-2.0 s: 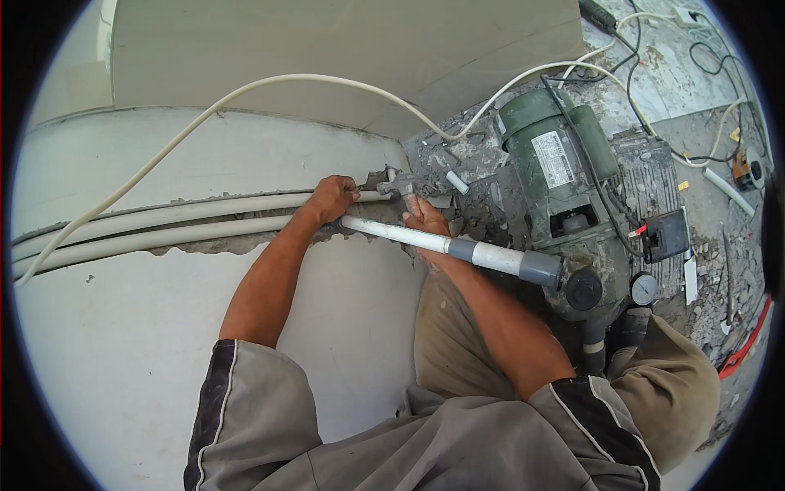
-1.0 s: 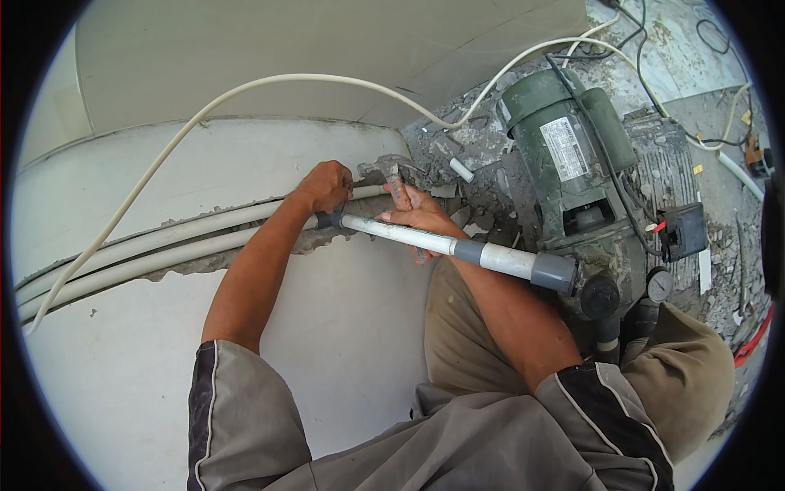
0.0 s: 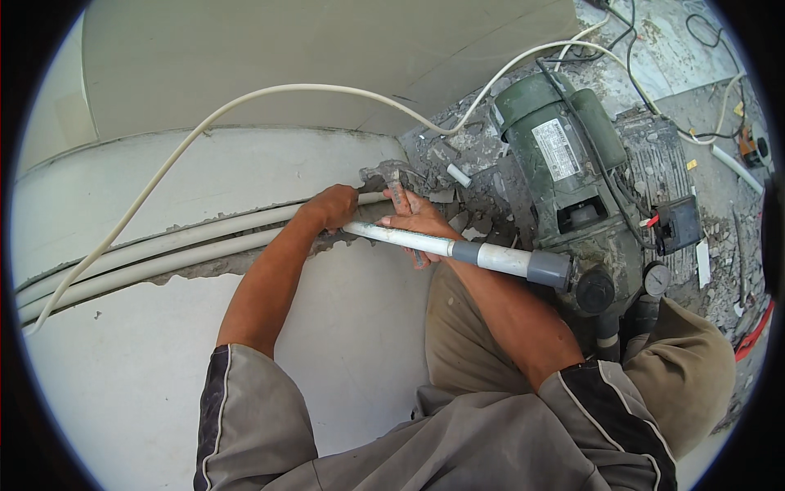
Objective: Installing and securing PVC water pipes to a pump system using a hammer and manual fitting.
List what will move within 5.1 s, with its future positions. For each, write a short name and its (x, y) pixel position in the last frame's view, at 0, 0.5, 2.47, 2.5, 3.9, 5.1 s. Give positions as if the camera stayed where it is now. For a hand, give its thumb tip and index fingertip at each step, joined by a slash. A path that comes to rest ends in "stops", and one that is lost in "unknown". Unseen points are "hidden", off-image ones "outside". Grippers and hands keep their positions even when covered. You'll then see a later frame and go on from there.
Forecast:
claw hammer with wooden handle: (401, 204) (395, 200) (384, 205) (384, 206) (394, 211) (394, 208)
right hand: (384, 220)/(388, 193) (378, 213)/(378, 193) (375, 221)/(368, 196) (375, 221)/(367, 196) (388, 219)/(397, 217) (384, 217)/(392, 217)

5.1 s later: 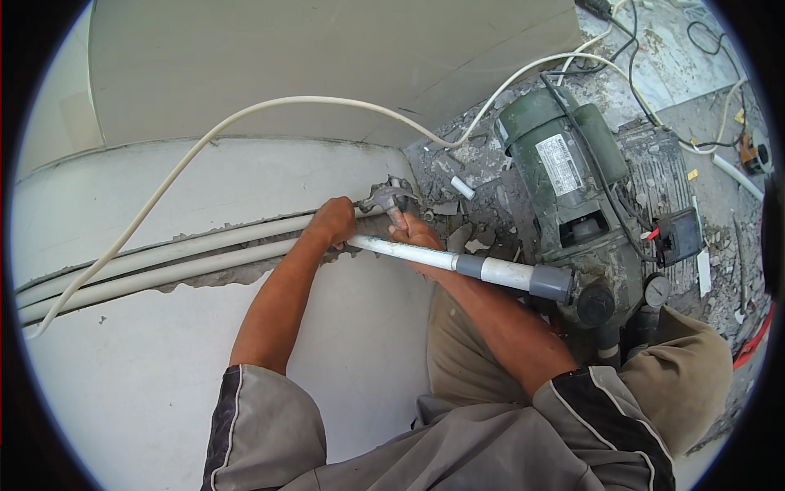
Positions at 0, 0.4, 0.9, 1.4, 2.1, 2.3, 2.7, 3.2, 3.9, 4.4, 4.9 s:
claw hammer with wooden handle: (399, 220) (404, 215) (409, 211) (394, 226) (393, 220) (398, 224) (391, 228) (402, 233) (405, 301) hidden (740, 167)
left hand: (346, 224)/(345, 231) (344, 231)/(349, 235) (325, 236)/(329, 233) (326, 233)/(329, 230) (326, 233)/(331, 230) (325, 235)/(330, 232) (325, 233)/(329, 232) (324, 232)/(328, 234) (305, 233)/(307, 228) (301, 231)/(298, 228) (298, 233)/(291, 231)
right hand: (389, 229)/(397, 229) (384, 228)/(392, 212) (397, 221)/(402, 219) (398, 224)/(405, 227) (387, 232)/(395, 233) (393, 227)/(398, 236) (388, 229)/(390, 240) (396, 243)/(400, 248) (427, 324)/(436, 313) unknown

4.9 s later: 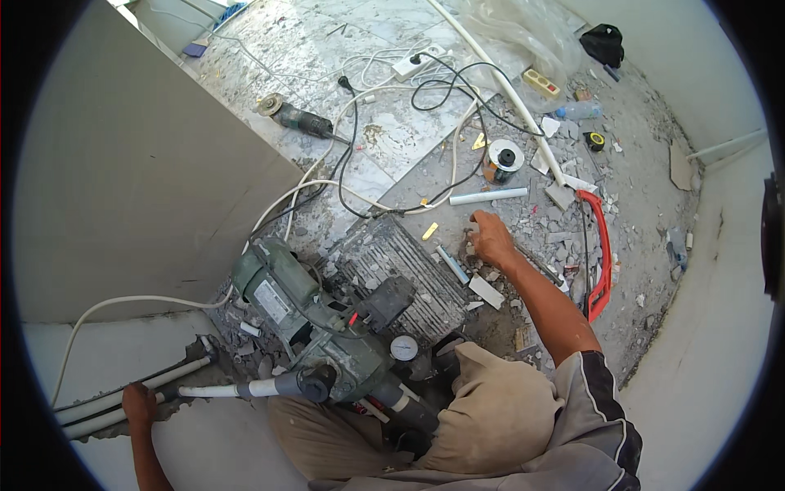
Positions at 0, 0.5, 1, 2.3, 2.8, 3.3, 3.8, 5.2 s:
claw hammer with wooden handle: (424, 217) (477, 245) (504, 261) (504, 261) (504, 261) (504, 261) (504, 261) (160, 394)
small dark metal nail: hidden hidden (457, 137) (148, 375) hidden hidden hidden (106, 391)
left hand: (151, 395)/(145, 395) (156, 402)/(150, 405) (155, 403)/(150, 407) (155, 380)/(165, 358) (129, 389)/(130, 386) (137, 402)/(137, 401) (124, 405)/(124, 406) (107, 393)/(107, 396)
right hand: (473, 232)/(475, 218) (447, 153)/(452, 135) (468, 157)/(458, 135) (159, 375)/(128, 358) (430, 159)/(440, 152) (458, 214)/(465, 205) (463, 231)/(472, 221) (172, 400)/(162, 375)

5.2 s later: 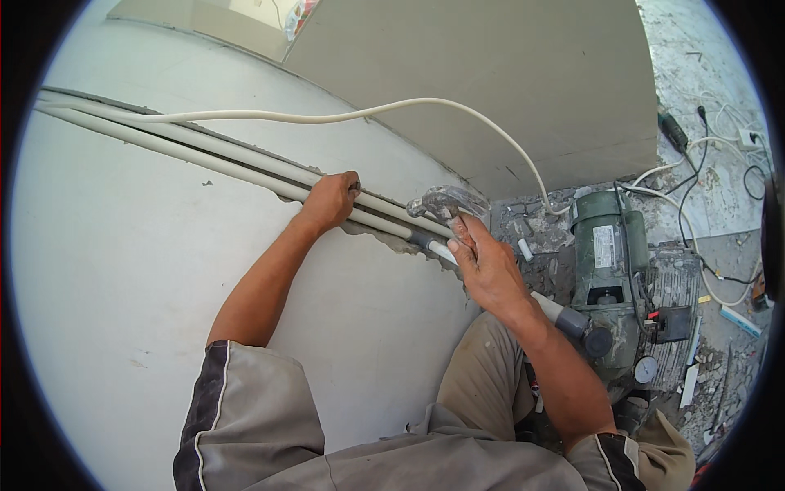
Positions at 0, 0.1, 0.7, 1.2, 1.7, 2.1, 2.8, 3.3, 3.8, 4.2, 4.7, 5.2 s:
claw hammer with wooden handle: (460, 231) (445, 236) (412, 219) (407, 222) (408, 221) (407, 220) (348, 177) (346, 192) (345, 197) (333, 198) (332, 197) (342, 192)
small dark metal nail: (356, 187) (353, 188) (330, 173) (321, 170) (286, 165) (287, 171) (289, 177) (292, 167) (293, 169) (290, 179) (291, 176) (293, 165)
left hand: (355, 189)/(351, 190) (353, 192)/(349, 192) (328, 181)/(321, 180) (320, 177)/(312, 180) (291, 170)/(288, 165) (290, 177)/(289, 175) (291, 184)/(290, 180) (290, 187)/(287, 186) (280, 184)/(287, 184) (274, 182)/(286, 184) (278, 183)/(284, 185) (275, 175)/(285, 166)
right hand: (454, 244)/(461, 219) (444, 255)/(449, 226) (418, 248)/(419, 211) (419, 246)/(410, 214) (423, 247)/(412, 215) (424, 244)/(412, 213) (355, 214)/(360, 164) (349, 225)/(353, 180) (351, 230)/(352, 187) (351, 226)/(351, 183) stops

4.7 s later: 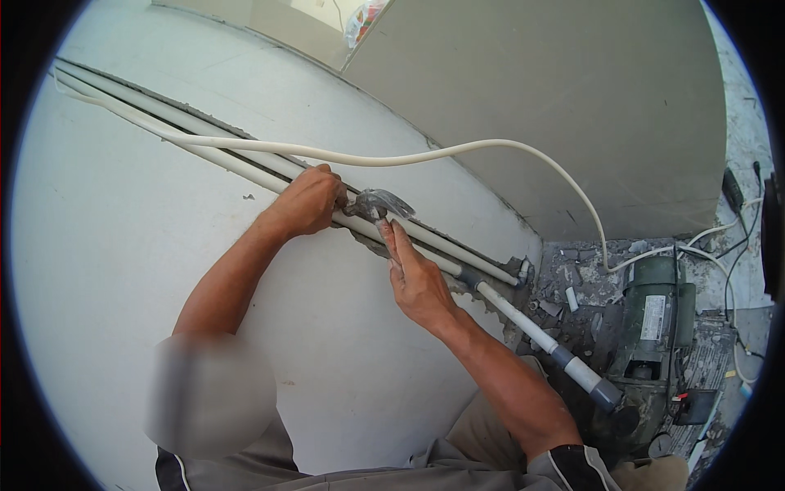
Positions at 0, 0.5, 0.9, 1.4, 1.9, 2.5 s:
claw hammer with wooden handle: (385, 228) (397, 226) (389, 229) (393, 234) (492, 274) (661, 249)
left hand: (328, 203)/(335, 205) (326, 193)/(338, 185) (325, 195)/(338, 185) (327, 197)/(337, 188) (283, 193)/(273, 178) (245, 159)/(225, 125)
right hand: (400, 260)/(410, 216) (401, 260)/(413, 218) (394, 268)/(396, 224) (399, 270)/(407, 225) (495, 302)/(499, 281) (624, 289)/(644, 240)

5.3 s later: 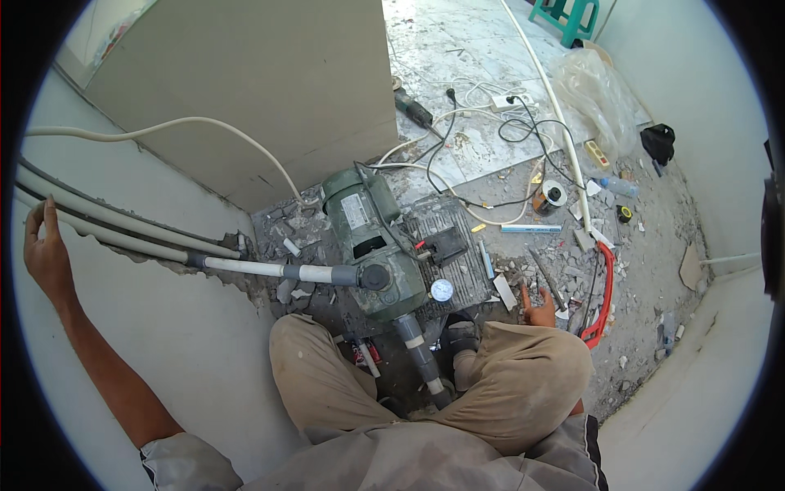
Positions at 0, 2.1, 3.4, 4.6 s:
right hand: (525, 304)/(539, 287) (530, 193)/(544, 158) (463, 290)/(443, 265) (477, 306)/(459, 278)

